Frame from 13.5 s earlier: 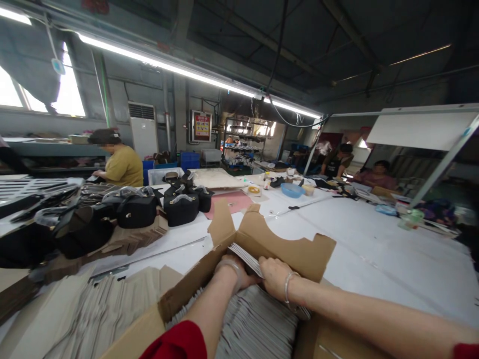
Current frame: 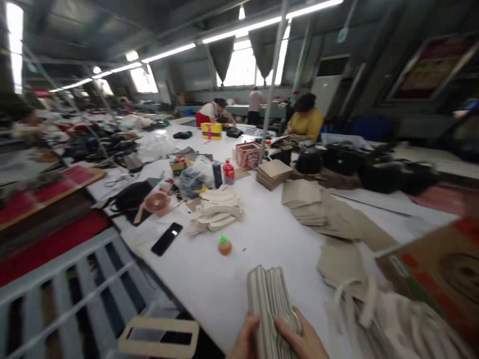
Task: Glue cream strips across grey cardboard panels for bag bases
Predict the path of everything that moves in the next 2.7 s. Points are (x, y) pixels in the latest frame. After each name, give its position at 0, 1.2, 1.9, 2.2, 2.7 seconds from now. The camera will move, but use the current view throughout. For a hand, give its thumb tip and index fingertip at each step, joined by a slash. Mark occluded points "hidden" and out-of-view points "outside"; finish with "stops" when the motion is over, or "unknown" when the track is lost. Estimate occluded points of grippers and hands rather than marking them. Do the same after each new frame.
thick stack of grey panels with cream strips: (271, 311) (314, 307) (305, 297) (302, 296) (307, 298)
left hand: (267, 317)/(278, 312) (298, 309)/(292, 308) (304, 258)/(309, 262) (317, 260)/(325, 279) (315, 261)/(324, 277)
right hand: (289, 320)/(288, 313) (302, 337)/(331, 310) (300, 338)/(316, 301) (297, 340)/(318, 311) (305, 345)/(329, 320)

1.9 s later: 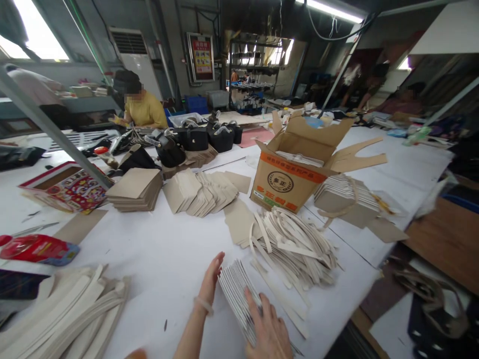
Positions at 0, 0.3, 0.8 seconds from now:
left hand: (219, 262)/(224, 255) (227, 253)/(240, 258) (227, 258)/(239, 259)
right hand: (259, 345)/(247, 290) (259, 348)/(252, 293) (264, 341)/(260, 289)

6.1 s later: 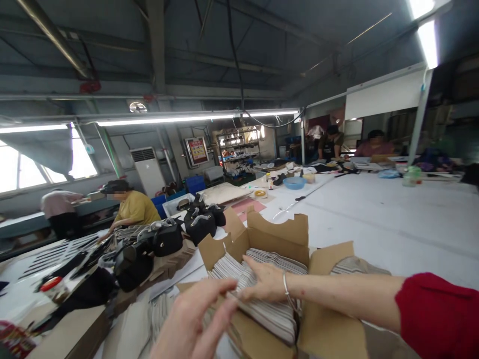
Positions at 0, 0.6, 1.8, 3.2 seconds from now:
right hand: (241, 302)/(244, 257) (243, 310)/(245, 255) (248, 307)/(244, 267) (241, 304)/(238, 266)

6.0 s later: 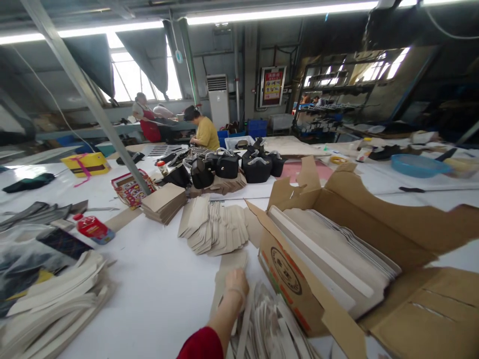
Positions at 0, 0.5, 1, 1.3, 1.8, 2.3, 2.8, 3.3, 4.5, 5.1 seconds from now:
grey cardboard panel with tab: hidden (184, 311) outside outside outside outside (157, 339) outside outside (152, 342)

